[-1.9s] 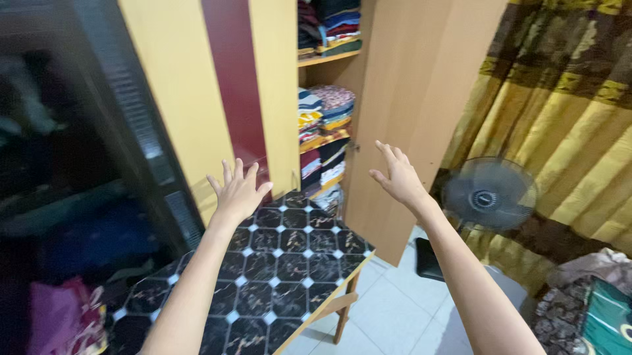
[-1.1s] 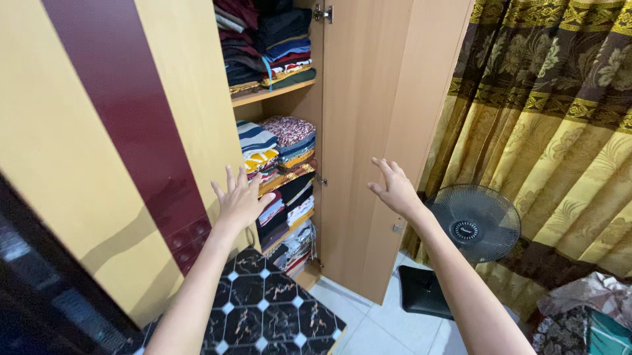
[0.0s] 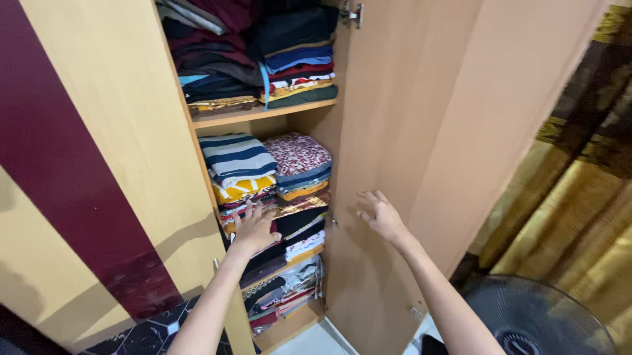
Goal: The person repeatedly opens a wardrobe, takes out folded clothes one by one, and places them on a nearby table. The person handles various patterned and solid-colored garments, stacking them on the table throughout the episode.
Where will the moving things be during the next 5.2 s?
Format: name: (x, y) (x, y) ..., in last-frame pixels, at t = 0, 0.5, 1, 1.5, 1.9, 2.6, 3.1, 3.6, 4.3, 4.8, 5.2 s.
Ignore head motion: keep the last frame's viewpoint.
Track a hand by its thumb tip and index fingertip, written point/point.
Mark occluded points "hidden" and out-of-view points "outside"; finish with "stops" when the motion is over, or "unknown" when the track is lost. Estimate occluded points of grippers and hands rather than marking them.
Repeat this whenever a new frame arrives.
blue and white striped folded garment: (237, 158) (237, 158) (237, 158) (242, 163) (246, 154) (296, 194) (301, 234) (246, 270) outside outside outside
left hand: (279, 237)/(272, 209) (269, 226)/(262, 203) (254, 217)/(244, 196) (248, 221)/(245, 200) (249, 215)/(248, 198) (242, 206)/(255, 197) (253, 231)/(249, 220) (178, 264)/(184, 249) outside outside unknown
right hand: (359, 214)/(360, 194) (322, 206)/(319, 191) (274, 195)/(269, 189) (256, 166)/(247, 182) (251, 153)/(250, 156) (328, 192)/(321, 192) (346, 235)/(336, 229) (303, 269)/(299, 252) outside outside outside

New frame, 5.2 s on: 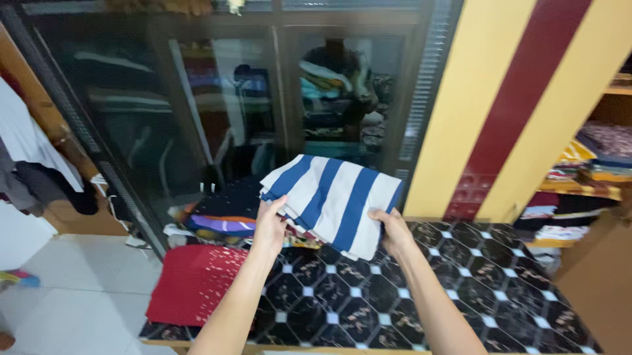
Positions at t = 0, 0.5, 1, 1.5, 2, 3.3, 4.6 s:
blue and white striped folded garment: (331, 202) (249, 183) (247, 188) (247, 188) (247, 188) hidden hidden
left hand: (284, 199)/(278, 185) (210, 190)/(203, 178) (227, 194)/(220, 175) (258, 196)/(250, 181) (387, 179)/(377, 156) outside outside
right hand: (370, 213)/(373, 203) (285, 192)/(289, 176) (266, 196)/(279, 176) (316, 199)/(329, 178) (534, 195)/(573, 167) outside outside

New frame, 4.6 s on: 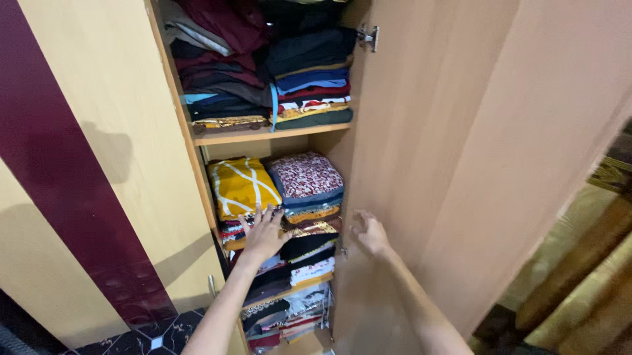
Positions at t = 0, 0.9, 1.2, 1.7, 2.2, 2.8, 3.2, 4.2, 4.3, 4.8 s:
red floral folded garment: (306, 175) (306, 175) (306, 175) (310, 173) (311, 177) (313, 203) (313, 233) (101, 335) outside outside
left hand: (291, 235)/(280, 210) (287, 204)/(293, 178) (293, 193)/(295, 176) (296, 191)/(294, 180) (294, 188)/(295, 189) (274, 192)/(291, 195) (282, 226)/(286, 218) outside outside unknown
right hand: (353, 229)/(356, 212) (315, 217)/(311, 206) (309, 209)/(305, 204) (314, 198)/(309, 199) (320, 182)/(309, 189) (330, 203)/(324, 199) (341, 254)/(334, 251) outside outside outside

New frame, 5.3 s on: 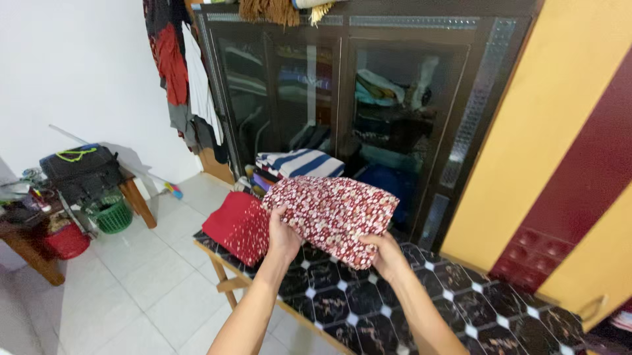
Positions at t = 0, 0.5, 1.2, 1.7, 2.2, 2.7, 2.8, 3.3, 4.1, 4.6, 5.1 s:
red floral folded garment: (331, 215) (280, 208) (269, 226) (267, 224) (254, 215) stops
left hand: (284, 205)/(299, 200) (241, 184)/(252, 177) (244, 208)/(233, 191) (258, 219)/(252, 197) (294, 211)/(287, 188) (419, 229)/(415, 196) (450, 237)/(447, 201) (620, 300)/(618, 253) outside outside outside
right hand: (362, 238)/(360, 225) (299, 220)/(301, 214) (271, 220)/(291, 205) (260, 229)/(273, 211) (332, 224)/(348, 200) (537, 298)/(578, 273) (604, 323)/outside outside outside outside outside

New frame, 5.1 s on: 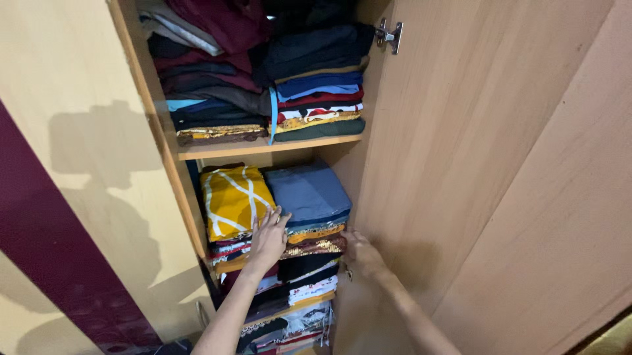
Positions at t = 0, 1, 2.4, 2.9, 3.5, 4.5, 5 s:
blue-gray folded garment: (308, 193) (312, 186) (324, 220) (315, 267) (195, 319) outside outside
left hand: (283, 233)/(288, 213) (295, 204)/(294, 194) (291, 215)/(286, 207) (274, 272)/(260, 239) outside/(81, 315) unknown
right hand: (343, 259)/(345, 231) (324, 235)/(318, 229) (339, 231)/(342, 224) (339, 299)/(341, 277) outside/(219, 335) outside outside

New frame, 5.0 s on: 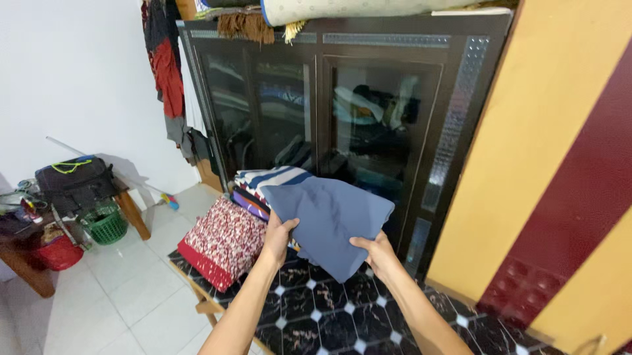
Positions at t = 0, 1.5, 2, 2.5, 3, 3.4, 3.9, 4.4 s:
blue-gray folded garment: (329, 221) (290, 180) (290, 180) (290, 180) (290, 180) hidden hidden hidden
left hand: (297, 221)/(285, 196) (279, 172)/(276, 155) (287, 182)/(285, 167) (360, 212)/(358, 188) (514, 297)/(514, 258) outside outside outside
right hand: (352, 240)/(356, 222) (283, 181)/(300, 164) (303, 189)/(322, 174) (403, 229)/(434, 209) outside outside outside outside

